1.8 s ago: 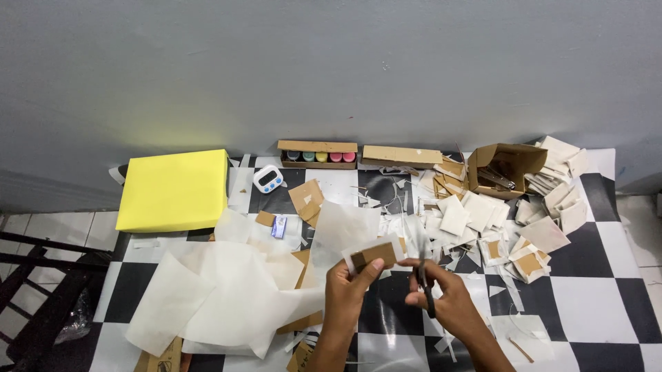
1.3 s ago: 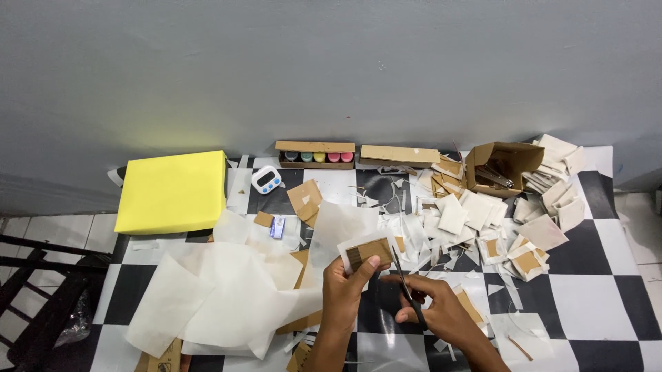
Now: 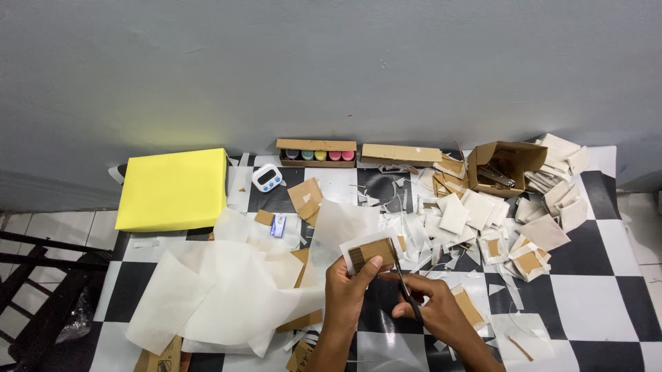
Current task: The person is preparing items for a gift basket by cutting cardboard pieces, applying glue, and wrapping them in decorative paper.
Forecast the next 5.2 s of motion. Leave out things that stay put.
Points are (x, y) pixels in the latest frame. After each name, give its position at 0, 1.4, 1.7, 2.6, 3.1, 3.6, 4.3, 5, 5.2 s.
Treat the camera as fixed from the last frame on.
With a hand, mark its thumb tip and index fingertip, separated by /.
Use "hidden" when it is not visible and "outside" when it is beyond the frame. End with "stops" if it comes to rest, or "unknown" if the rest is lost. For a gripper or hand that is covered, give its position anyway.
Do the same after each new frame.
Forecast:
black-handled scissors: (401, 279) (404, 275) (409, 276) (449, 265) (434, 268) (400, 284) stops
small cardboard piece backed with white paper: (370, 254) (376, 259) (382, 263) (394, 272) (388, 261) (369, 254) (372, 257) (375, 259) (380, 264)
left hand: (379, 257)/(381, 250) (385, 263)/(386, 255) (392, 267)/(394, 259) (400, 284)/(399, 271) (393, 274)/(388, 255) (375, 263)/(375, 250) (379, 265)/(379, 255) (381, 268)/(383, 260) (385, 272)/(387, 260)
right hand: (390, 308)/(380, 276) (389, 306)/(388, 280) (394, 301)/(391, 285) (410, 277)/(417, 266) (408, 284)/(409, 265) (391, 321)/(380, 291) (388, 318)/(382, 291) stops

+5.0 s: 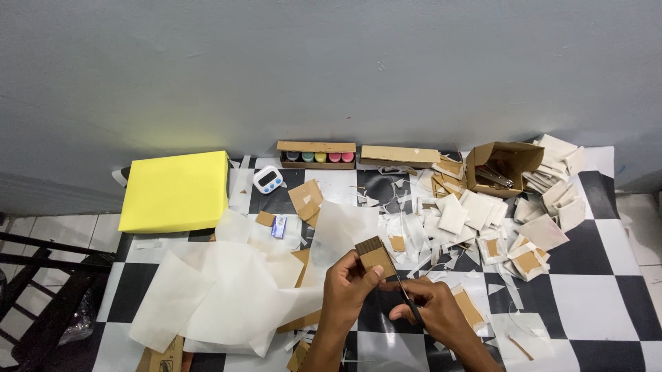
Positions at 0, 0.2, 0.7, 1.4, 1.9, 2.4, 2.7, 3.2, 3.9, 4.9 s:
black-handled scissors: (401, 286) (402, 284) (406, 282) (440, 265) (411, 288) (401, 287) stops
small cardboard piece backed with white paper: (374, 258) (380, 263) (385, 267) (389, 273) (368, 262) (369, 265) stops
left hand: (381, 267)/(382, 259) (385, 270)/(386, 260) (392, 277)/(392, 264) (394, 277)/(393, 275) (371, 262)/(369, 252) (373, 264)/(371, 253) stops
right hand: (386, 314)/(383, 286) (387, 314)/(385, 288) (393, 306)/(391, 294) (401, 279)/(412, 264) (393, 312)/(387, 281) (388, 321)/(380, 291) (388, 321)/(380, 291) (388, 321)/(378, 290) (391, 322)/(376, 293) (388, 320)/(382, 289)

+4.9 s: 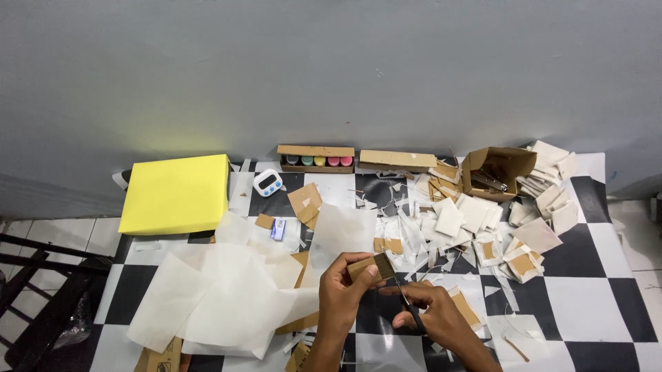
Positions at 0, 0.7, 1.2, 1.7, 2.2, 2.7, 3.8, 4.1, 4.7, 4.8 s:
black-handled scissors: (402, 293) (400, 292) (409, 285) (409, 282) (422, 272) (436, 264) (433, 267) (429, 267) (425, 265) (421, 267)
small cardboard piece backed with white paper: (370, 270) (372, 276) (369, 277) (363, 267) (375, 268) (386, 280) (374, 287) (372, 289) (366, 279) (359, 274)
left hand: (375, 268)/(374, 259) (377, 274)/(378, 265) (374, 275)/(370, 262) (361, 269)/(354, 252) (374, 278)/(372, 286) (359, 284)/(365, 264) (360, 286)/(366, 274) (359, 289)/(362, 276) (364, 281)/(358, 268) (358, 274)/(350, 261)
right hand: (386, 322)/(381, 292) (387, 321)/(381, 294) (391, 306)/(394, 292) (393, 305)/(399, 294) (398, 295)/(400, 275) (399, 286)/(408, 274) (394, 288)/(400, 271) (392, 288)/(396, 272) (392, 292)/(396, 270) (394, 295)/(393, 272)

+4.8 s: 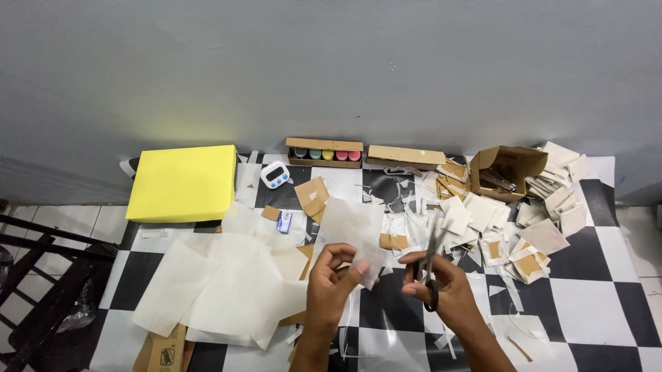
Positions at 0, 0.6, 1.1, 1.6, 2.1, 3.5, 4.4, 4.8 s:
black-handled scissors: (429, 260) (396, 286) (394, 287) (395, 287) (396, 285) (395, 289) (399, 285) (408, 281)
small cardboard piece backed with white paper: (367, 265) (362, 258) (361, 259) (368, 262) (374, 267) (363, 260) (378, 269) (381, 274)
left hand: (367, 265)/(358, 252) (363, 256)/(357, 256) (365, 255)/(355, 260) (372, 260)/(361, 267) (377, 266)/(366, 272) (367, 257)/(360, 260) (381, 268)/(367, 276) (385, 274)/(383, 273)
right hand: (402, 287)/(401, 264) (380, 314)/(379, 287) (379, 322)/(377, 291) (380, 320)/(378, 292) (380, 316)/(384, 298) (383, 325)/(381, 291) (383, 318)/(391, 302) (390, 311)/(391, 290)

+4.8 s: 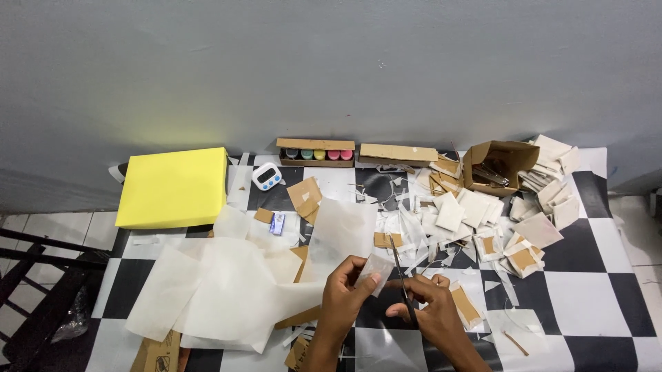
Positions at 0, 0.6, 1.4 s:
black-handled scissors: (402, 280) (436, 273) (425, 271)
left hand: (379, 274)/(377, 272) (388, 287)/(384, 279) (377, 271)/(376, 261)
right hand: (385, 311)/(386, 289) (397, 287)/(404, 273) (391, 291)/(395, 277)

